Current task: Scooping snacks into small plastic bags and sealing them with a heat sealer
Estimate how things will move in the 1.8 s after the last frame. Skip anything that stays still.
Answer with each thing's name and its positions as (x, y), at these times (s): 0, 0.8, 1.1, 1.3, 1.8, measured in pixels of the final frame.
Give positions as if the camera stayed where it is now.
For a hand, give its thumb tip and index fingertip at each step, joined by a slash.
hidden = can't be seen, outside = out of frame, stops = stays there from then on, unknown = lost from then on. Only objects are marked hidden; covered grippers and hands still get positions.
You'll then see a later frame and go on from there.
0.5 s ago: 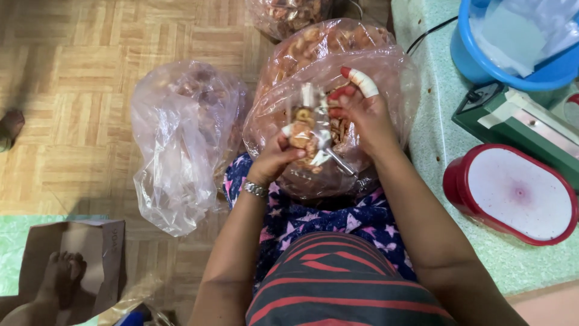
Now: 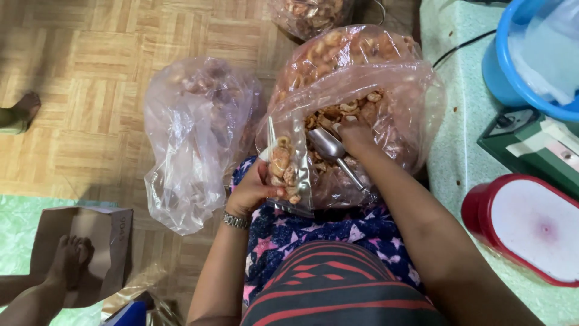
small clear plastic bag of snacks: (286, 168) (306, 165) (324, 186) (335, 193) (351, 211)
long pale snack strip: hidden (378, 126) (373, 147) (371, 176) (376, 205)
left hand: (283, 194)/(279, 152) (304, 198)/(300, 155) (318, 214)/(329, 167) (325, 224)/(335, 175) (333, 238)/(352, 193)
right hand: (343, 134)/(342, 134) (397, 126)/(406, 105) (391, 131)/(377, 99) (374, 161)/(359, 130) (383, 197)/(361, 165)

